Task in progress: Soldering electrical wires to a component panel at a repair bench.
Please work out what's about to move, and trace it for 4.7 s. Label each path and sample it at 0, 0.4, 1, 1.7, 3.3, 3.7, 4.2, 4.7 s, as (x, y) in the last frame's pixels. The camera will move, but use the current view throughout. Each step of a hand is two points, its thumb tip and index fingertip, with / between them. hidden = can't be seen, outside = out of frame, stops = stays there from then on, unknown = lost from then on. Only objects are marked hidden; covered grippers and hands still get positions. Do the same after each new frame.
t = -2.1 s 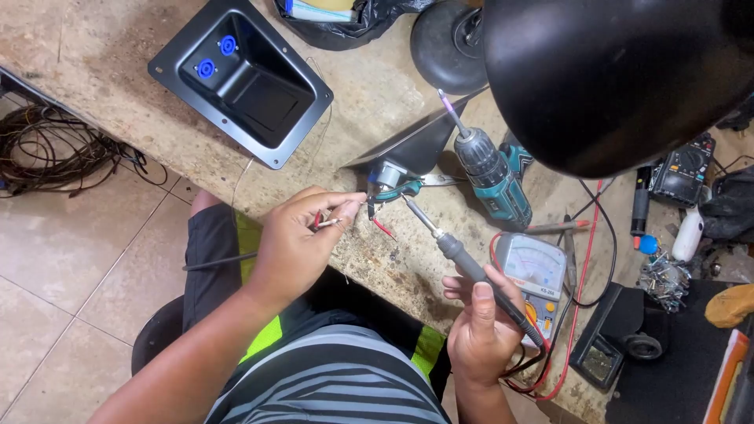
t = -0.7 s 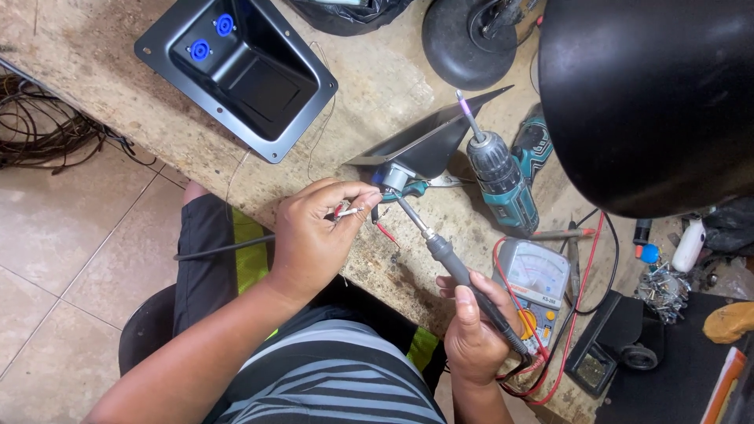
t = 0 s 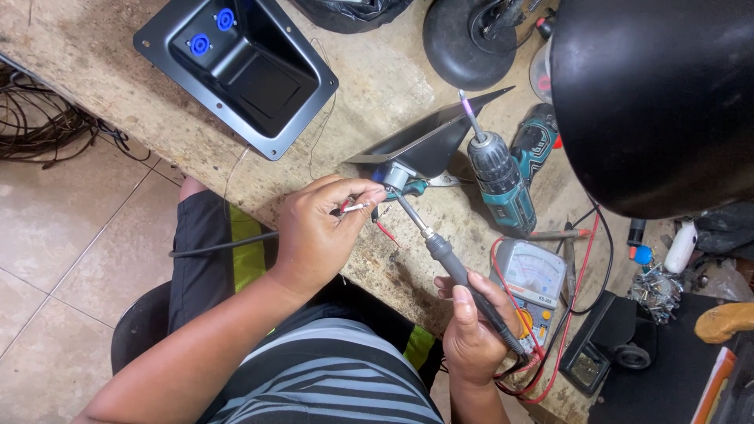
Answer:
grey soldering iron: (456, 269) (514, 301) outside (634, 388) stops
black cable with red and white wire ends: (259, 238) (257, 244) (315, 245) (243, 262) (306, 249) (266, 245) (257, 240) (259, 243)
blue-handled wire cutters: hidden hidden hidden hidden (622, 55) (562, 125) (434, 275) (407, 264)
left hand: (379, 196)/(380, 191) (372, 217)/(367, 187) (352, 230)/(344, 218) (351, 247)/(347, 234) (336, 246)/(328, 223) (376, 228)/(377, 198) (376, 227)/(382, 218) (374, 229)/(382, 228)
right hand: (460, 292)/(472, 276) (524, 334)/(535, 316) outside (577, 412)/(611, 423) (608, 70)/(625, 71) outside/(738, 74) (430, 283)/(443, 261) (401, 270)/(400, 239)

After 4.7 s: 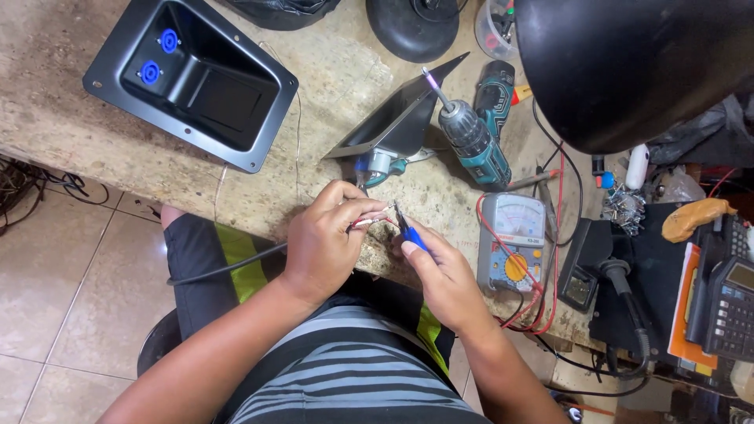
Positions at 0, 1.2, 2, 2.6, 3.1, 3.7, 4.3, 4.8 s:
blue-handled wire cutters: (411, 237) (409, 240) (411, 241) (411, 243) (412, 243) (412, 244) (410, 238) (440, 228)
right hand: (407, 244)/(398, 216) (404, 243)/(397, 218) (399, 242)/(392, 221) (404, 244)/(392, 253) (406, 248)/(393, 249) (404, 243)/(391, 247) (405, 239)/(388, 252) (427, 231)/(449, 209)

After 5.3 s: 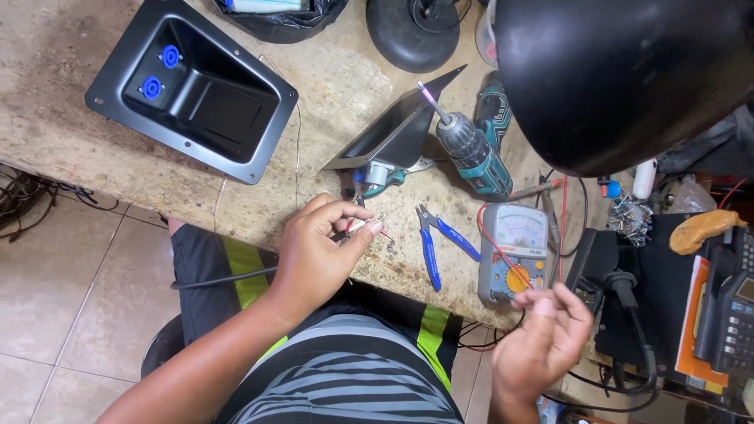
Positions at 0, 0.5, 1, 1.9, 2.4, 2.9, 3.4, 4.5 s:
grey soldering iron: (629, 306) (629, 306) (631, 303) (706, 354) (553, 302) (498, 296) (460, 292) (460, 256)
black cable with red and white wire ends: (262, 272) (278, 280) (278, 281) (272, 276) (221, 292) (249, 282) (248, 282) (246, 272)
left hand: (377, 230)/(372, 219) (370, 238)/(365, 229) (370, 231)/(364, 225) (367, 228)/(362, 228) (320, 264)/(321, 245) (329, 259)/(354, 239) (360, 232)/(360, 227) (347, 221)/(344, 215)
right hand: (547, 303)/(559, 288) (609, 328)/(622, 317) (623, 312)/(651, 309) (711, 399)/(713, 363) (563, 342)/(597, 314) (503, 317)/(518, 294) (460, 310)/(476, 291) (464, 272)/(473, 252)

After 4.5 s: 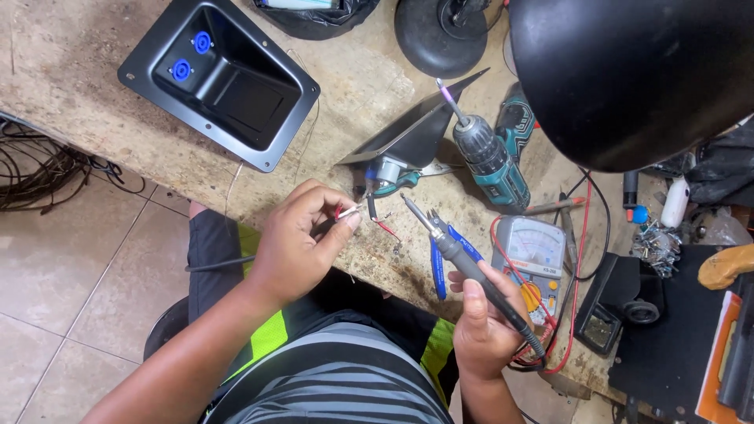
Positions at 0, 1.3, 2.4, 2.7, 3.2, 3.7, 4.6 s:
grey soldering iron: (468, 266) (464, 276) (451, 264) (451, 259) stops
black cable with red and white wire ends: (250, 258) (267, 249) (267, 251) (267, 252) (268, 252) (268, 255) (262, 257)
left hand: (355, 218)/(353, 212) (382, 215)/(376, 213) (377, 222)/(375, 211) (379, 212)/(375, 204) (380, 207)/(378, 199) (378, 208)/(376, 206) (375, 209)/(366, 222)
right hand: (471, 284)/(483, 265) (476, 293)/(482, 273) (447, 281)/(460, 267) (447, 277)/(459, 263) (453, 281)/(463, 265) (459, 279)/(471, 260) (451, 281)/(464, 265)

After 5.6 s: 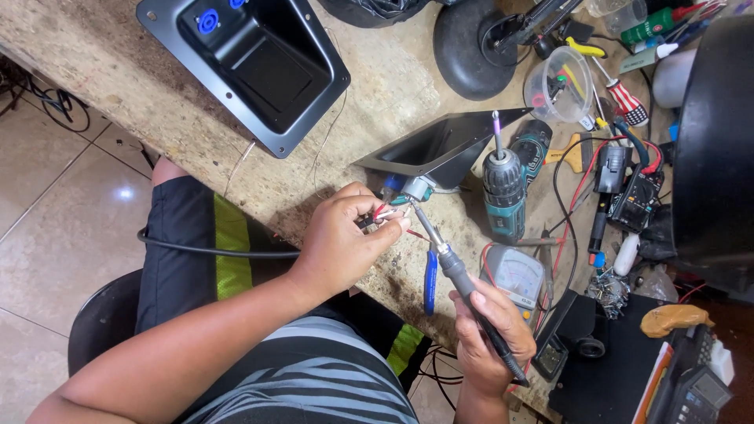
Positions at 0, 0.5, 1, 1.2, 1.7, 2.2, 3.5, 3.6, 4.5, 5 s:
grey soldering iron: (463, 283) (456, 283) (475, 298) (475, 305) (482, 312) (482, 312) (489, 287) (489, 285) (512, 316) (492, 304)
black cable with red and white wire ends: (262, 256) (256, 253) (257, 251) (258, 252) (265, 253) (267, 253) (267, 264) (270, 265) (280, 298) (292, 284)
left hand: (394, 222)/(382, 232) (394, 220)/(383, 232) (393, 221)/(385, 231) (395, 221)/(382, 234) (400, 220)/(386, 231) (400, 218)/(389, 230) (409, 223)/(398, 234) (410, 224)/(402, 227) (398, 222)/(390, 227) (385, 229)/(387, 231)
right hand: (458, 308)/(476, 295) (452, 312)/(461, 303) (467, 330)/(479, 320) (468, 330)/(478, 324) (470, 331)/(485, 326) (469, 332)/(487, 325) unknown

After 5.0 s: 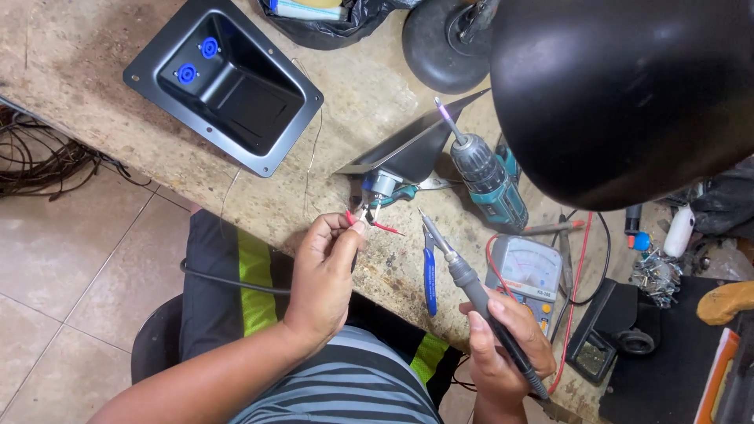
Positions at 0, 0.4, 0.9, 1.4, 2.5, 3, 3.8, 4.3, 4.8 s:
grey soldering iron: (477, 297) (494, 323) (442, 320) (436, 324) (432, 330) (431, 327) (426, 330) (422, 332) (418, 333)
black cable with red and white wire ends: (271, 290) (264, 302) (273, 295) (274, 296) (268, 299) (266, 300) (263, 302) stops
left hand: (358, 232)/(360, 233) (357, 273)/(353, 272) (368, 272)/(363, 274) (366, 269)/(360, 270) (365, 273)/(358, 273) (361, 270)/(353, 274) stops
right hand: (474, 316)/(490, 306) (498, 339)/(512, 326) (444, 343)/(457, 327) (436, 340)/(446, 329) (430, 345)/(439, 332) (430, 342)/(441, 327) (423, 346)/(431, 332) (418, 347)/(426, 337) (416, 349)/(422, 340)

